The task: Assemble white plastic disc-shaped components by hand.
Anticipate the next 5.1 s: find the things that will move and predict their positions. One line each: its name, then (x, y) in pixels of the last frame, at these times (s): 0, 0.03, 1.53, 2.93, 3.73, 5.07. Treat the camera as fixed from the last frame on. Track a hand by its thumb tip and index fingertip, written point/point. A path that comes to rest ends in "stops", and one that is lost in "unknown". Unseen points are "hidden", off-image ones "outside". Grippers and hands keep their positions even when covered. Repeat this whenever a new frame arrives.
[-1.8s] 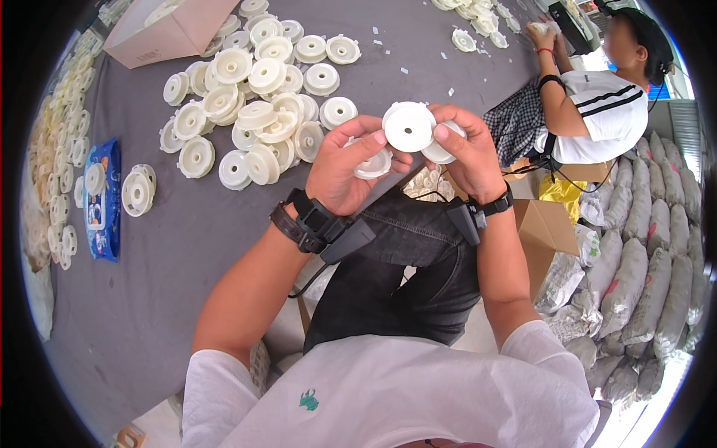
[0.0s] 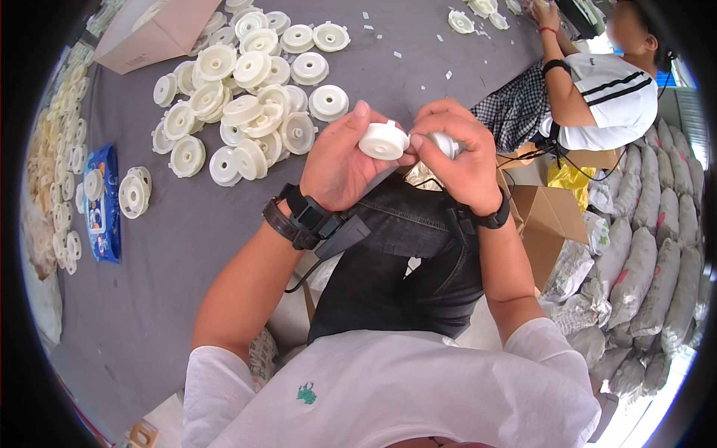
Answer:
white plastic disc: (384, 141) (384, 139) (437, 129) (397, 117) (401, 117) (395, 117)
left hand: (352, 102)/(393, 125) (352, 101)/(393, 124) (387, 124)/(408, 120) (391, 133)/(392, 107) (388, 137)/(391, 103) (378, 129)/(386, 112)
right hand: (417, 144)/(415, 134) (418, 142)/(416, 131) (431, 161)/(431, 104) (453, 140)/(446, 70) unknown

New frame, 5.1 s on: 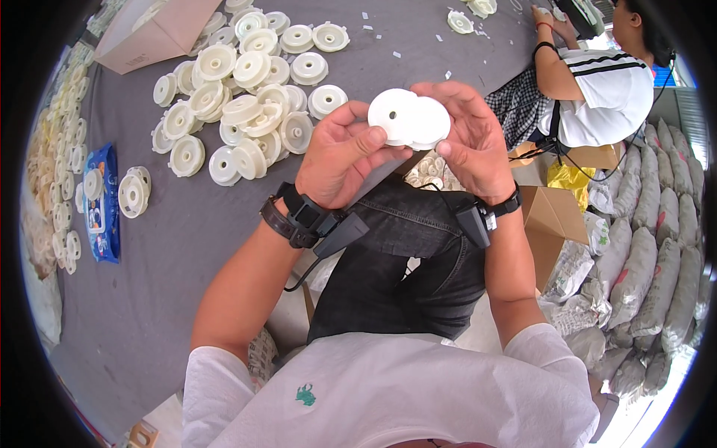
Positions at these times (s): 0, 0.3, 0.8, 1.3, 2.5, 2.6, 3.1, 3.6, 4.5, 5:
white plastic disc: (393, 114) (407, 127) (495, 156) hidden hidden hidden hidden hidden hidden hidden
white plastic disc: (427, 121) (420, 131) (496, 156) hidden hidden hidden hidden hidden hidden hidden
white stepped plastic disc: hidden hidden hidden hidden outside (420, 41) (376, 148) (363, 112) (373, 102) (402, 100)
left hand: (376, 126)/(384, 109) (395, 139)/(396, 122) (402, 135)/(410, 123) (400, 137)/(409, 135) (389, 119)/(404, 114) (378, 107)/(397, 94) (363, 121)/(367, 86) (361, 122)/(352, 83) (329, 101)/(331, 82) (349, 104)/(356, 89)
right hand: (442, 145)/(438, 82) (415, 160)/(409, 96) (509, 167)/(500, 138) outside outside (420, 60)/(415, 28) (368, 164)/(361, 112) (370, 106)/(363, 85) (378, 118)/(381, 77) (395, 126)/(405, 85)

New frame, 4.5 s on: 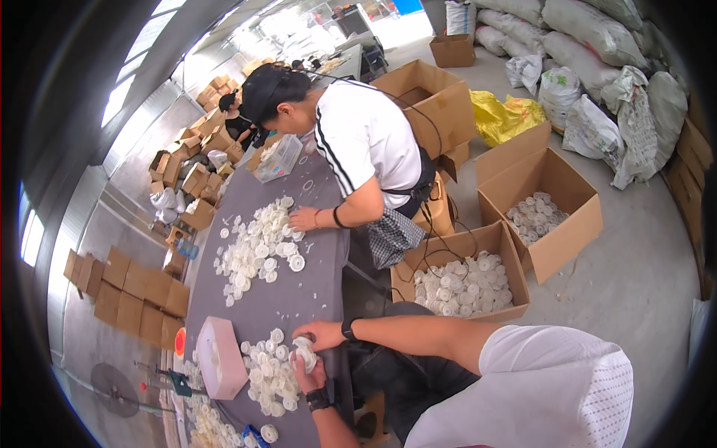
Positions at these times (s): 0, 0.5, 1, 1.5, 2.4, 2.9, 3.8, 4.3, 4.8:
small cream plastic disc: hidden (306, 351) (303, 352) (299, 353) (303, 346) (300, 348) (295, 346) (282, 347) (284, 340)
cream tabbed plastic disc: hidden hidden (310, 360) (308, 361) (315, 353) (310, 359) (309, 361) (312, 357) (334, 350)
translucent white plastic disc: hidden hidden (300, 366) (297, 367) (304, 360) (299, 365) (299, 367) (304, 364) (323, 348)
left hand: (297, 357)/(295, 348) (293, 356)/(297, 345) (306, 359)/(296, 348) (304, 360)/(292, 349) (310, 353)/(296, 343) (307, 357)/(292, 345) (299, 358)/(298, 354) (307, 355)/(302, 351) (329, 346)/(322, 339)
right hand: (310, 346)/(294, 334) (308, 346)/(293, 333) (303, 348)/(287, 334) (305, 348)/(288, 331) (296, 342)/(284, 340) (308, 345)/(295, 338) (301, 339)/(296, 336) (287, 340)/(285, 339) (288, 331)/(287, 330)

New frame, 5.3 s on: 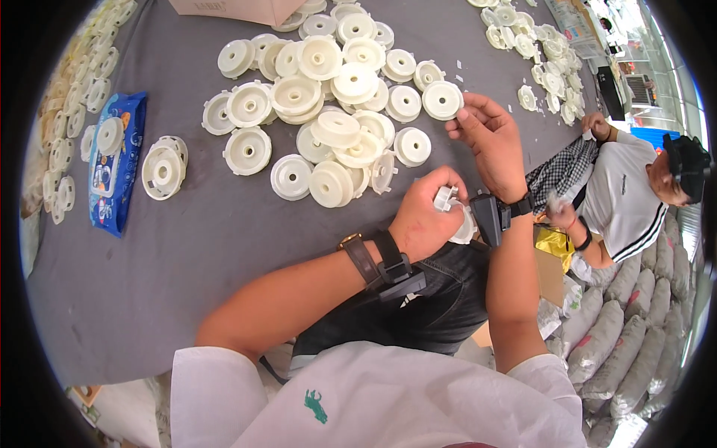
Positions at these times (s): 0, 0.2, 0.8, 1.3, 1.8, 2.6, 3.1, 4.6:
small cream plastic disc: (443, 100) (440, 98) (412, 93) stops
cream tabbed plastic disc: (462, 224) (462, 224) (460, 221) (457, 197) (475, 165) (479, 165) (502, 141) (497, 135)
translucent white plastic disc: (445, 198) (445, 200) (441, 196) (430, 181) (442, 199) (451, 202) (473, 196) (482, 186)
left hand: (458, 209)/(462, 198) (459, 208)/(463, 197) (453, 203)/(461, 193) (452, 176)/(448, 169) (435, 157)/(469, 180) (450, 168)/(471, 171) (452, 169)/(469, 182) (455, 173)/(464, 177)
right hand: (463, 112)/(458, 100) (461, 112)/(456, 98) (466, 110)/(459, 98) (458, 238)/(459, 179) (501, 158)/(478, 168) (493, 182)/(483, 171) (513, 162)/(502, 156) (504, 157)/(501, 145)

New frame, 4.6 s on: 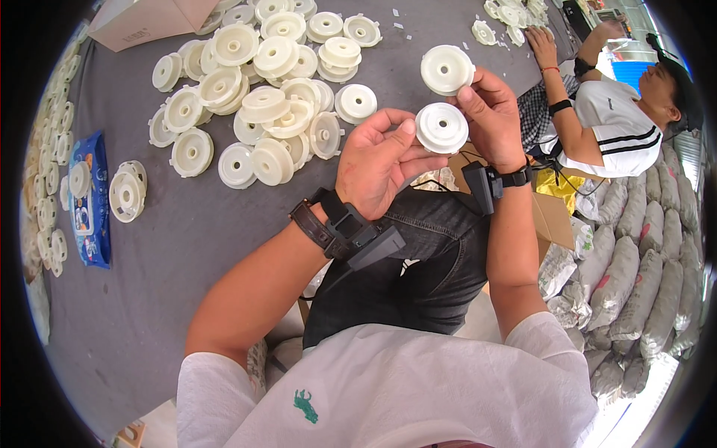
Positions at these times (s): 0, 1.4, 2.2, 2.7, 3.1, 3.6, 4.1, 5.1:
translucent white plastic disc: (441, 127) (500, 189) hidden hidden hidden hidden hidden hidden
left hand: (406, 119)/(420, 122) (385, 127)/(408, 119) (477, 163)/(482, 159) (484, 207)/(482, 211) (496, 198)/(491, 203) (506, 198)/(499, 203) (502, 201)/(495, 203) (460, 89)/(480, 92)
right hand: (461, 91)/(455, 79) (539, 186)/(538, 181) (552, 215)/(549, 212) (523, 106)/(532, 68) outside outside outside (494, 72)/(498, 40)

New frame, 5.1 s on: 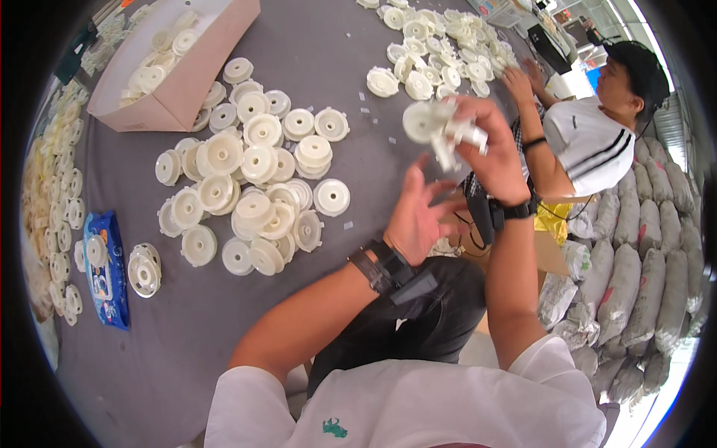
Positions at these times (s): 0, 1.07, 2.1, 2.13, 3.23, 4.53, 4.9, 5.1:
large white plastic disc: (426, 121) (451, 149) (432, 182) (431, 183) (471, 140) hidden hidden hidden
translucent white plastic disc: (468, 134) (410, 235) (396, 234) (399, 234) (407, 235) (398, 229) (421, 214) (419, 211)
white tabbed plastic disc: (446, 151) (423, 212) (411, 212) (413, 211) (419, 212) hidden (431, 193) (441, 190)
left hand: (422, 171)/(444, 164) (406, 167)/(430, 161) (400, 181)/(419, 171) (406, 183)/(425, 169) (411, 183)/(429, 162) (394, 177)/(422, 170) (409, 168)/(439, 172) (408, 172)/(438, 172)
right hand: (451, 149)/(451, 119) (479, 162)/(465, 153) (440, 195)/(439, 173) (447, 194)/(447, 173) (491, 156)/(478, 141) (419, 258)/(413, 214) (443, 234)/(450, 155) (461, 225)/(456, 146)

